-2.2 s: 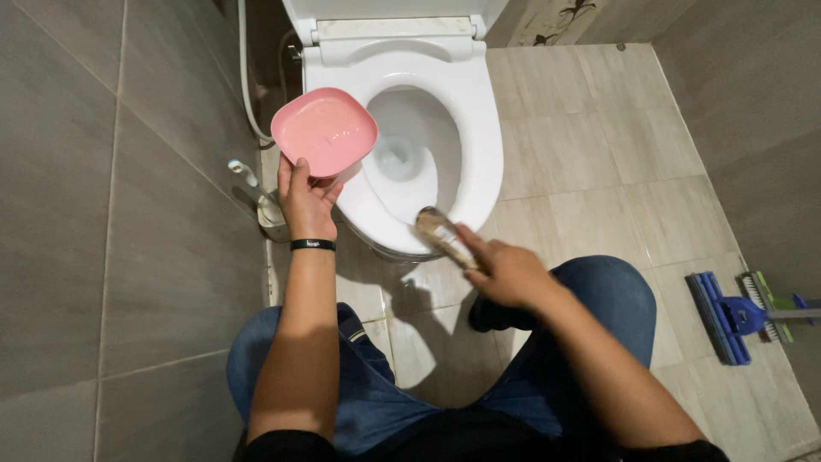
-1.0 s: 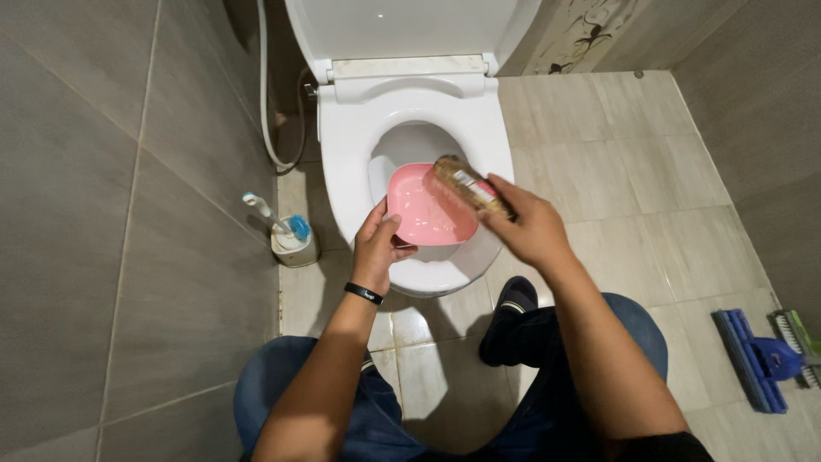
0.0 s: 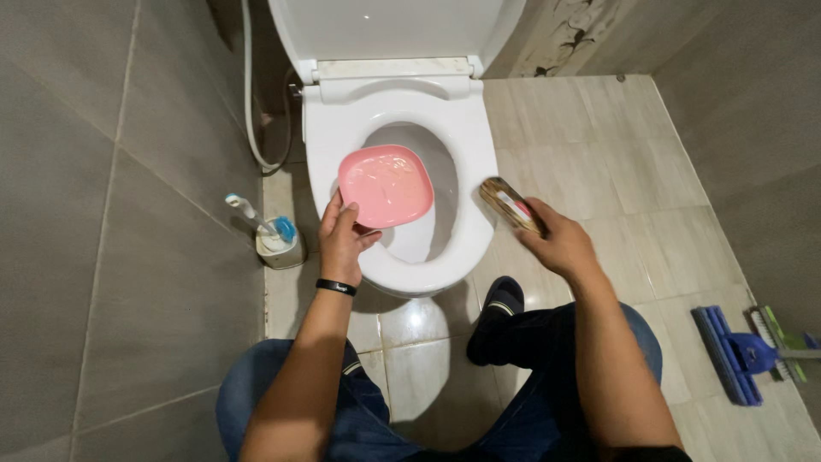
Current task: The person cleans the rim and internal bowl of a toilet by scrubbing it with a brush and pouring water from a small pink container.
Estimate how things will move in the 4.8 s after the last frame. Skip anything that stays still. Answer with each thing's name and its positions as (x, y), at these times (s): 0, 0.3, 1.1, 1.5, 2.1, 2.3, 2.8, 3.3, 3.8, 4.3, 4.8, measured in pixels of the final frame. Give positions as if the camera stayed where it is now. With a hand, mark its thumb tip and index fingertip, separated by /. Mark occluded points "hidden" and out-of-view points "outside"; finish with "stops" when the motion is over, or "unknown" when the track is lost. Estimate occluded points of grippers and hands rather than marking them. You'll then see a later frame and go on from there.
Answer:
wooden scrub brush: (512, 208) (494, 224) (511, 206) (500, 223) (498, 223) (502, 200) (503, 205) (487, 203) (499, 185) (501, 198) (494, 212)
right hand: (518, 235)/(528, 200) (508, 249)/(510, 211) (516, 233)/(528, 197) (511, 250)/(514, 210) (507, 249)/(510, 211) (505, 230)/(521, 192) (508, 236)/(518, 197) (492, 234)/(503, 194) (497, 213)/(518, 181) (502, 225)/(518, 191) (501, 240)/(510, 202)

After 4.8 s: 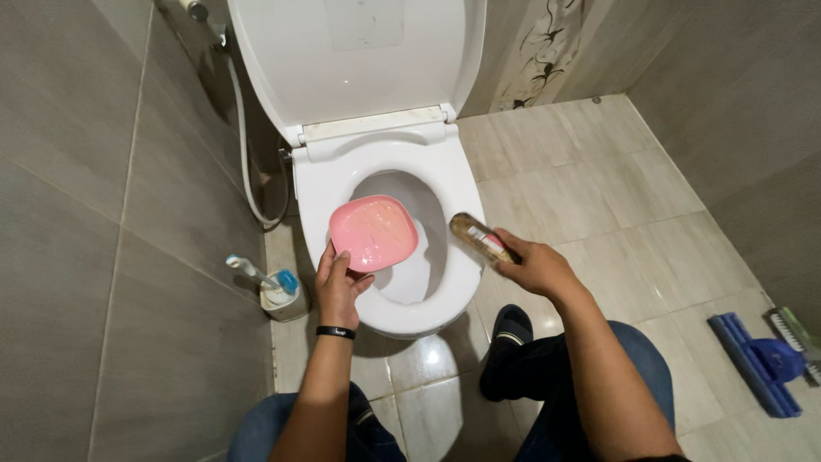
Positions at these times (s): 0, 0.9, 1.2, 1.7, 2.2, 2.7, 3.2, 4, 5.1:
wooden scrub brush: (484, 241) (467, 223) (472, 239) (474, 227) (477, 233) (475, 241) (470, 241) (475, 253) (448, 272)
right hand: (494, 268)/(498, 229) (477, 255)/(484, 214) (487, 268)/(485, 226) (485, 256)/(492, 218) (485, 256)/(494, 225) (488, 263)/(489, 227) (485, 265)/(485, 228) (487, 277)/(484, 241) (466, 296)/(458, 258)

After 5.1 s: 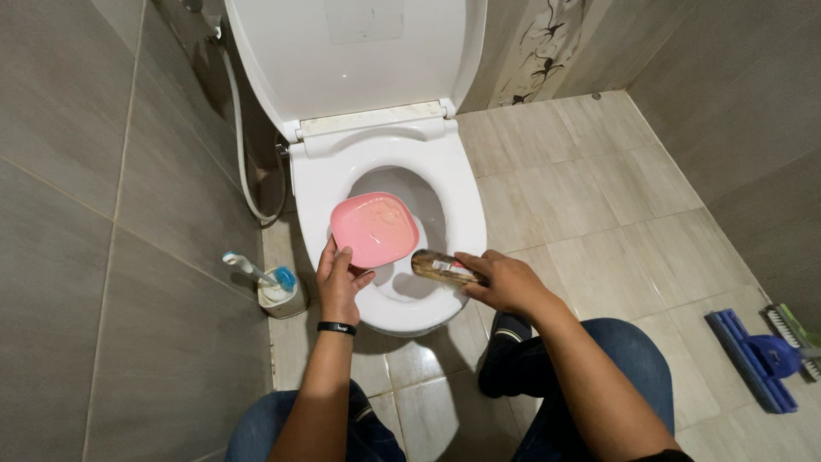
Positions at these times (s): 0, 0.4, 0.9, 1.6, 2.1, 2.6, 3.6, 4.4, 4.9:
wooden scrub brush: (449, 268) (456, 264) (453, 280) (446, 286) (435, 294) (427, 297) (435, 294) (414, 312) (427, 297)
right hand: (467, 292)/(460, 255) (472, 287)/(465, 250) (471, 301)/(459, 265) (466, 308)/(452, 271) (458, 315)/(439, 274) (451, 320)/(433, 279) (460, 320)/(440, 278) (443, 331)/(418, 290) (452, 320)/(433, 279)

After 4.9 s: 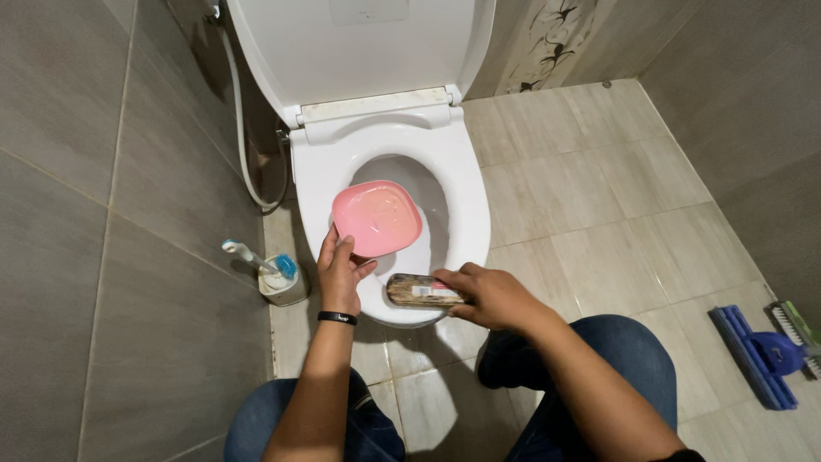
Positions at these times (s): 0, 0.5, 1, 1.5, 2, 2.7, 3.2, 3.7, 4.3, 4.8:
wooden scrub brush: (428, 291) (423, 307) (413, 307) (415, 295) (418, 304) (429, 301) (417, 306) (420, 290) stops
right hand: (453, 315)/(434, 273) (453, 328)/(428, 285) (442, 332)/(418, 287) (439, 321)/(422, 277) (444, 327)/(422, 283) (457, 325)/(433, 281) (446, 329)/(421, 284) (444, 319)/(430, 273) stops

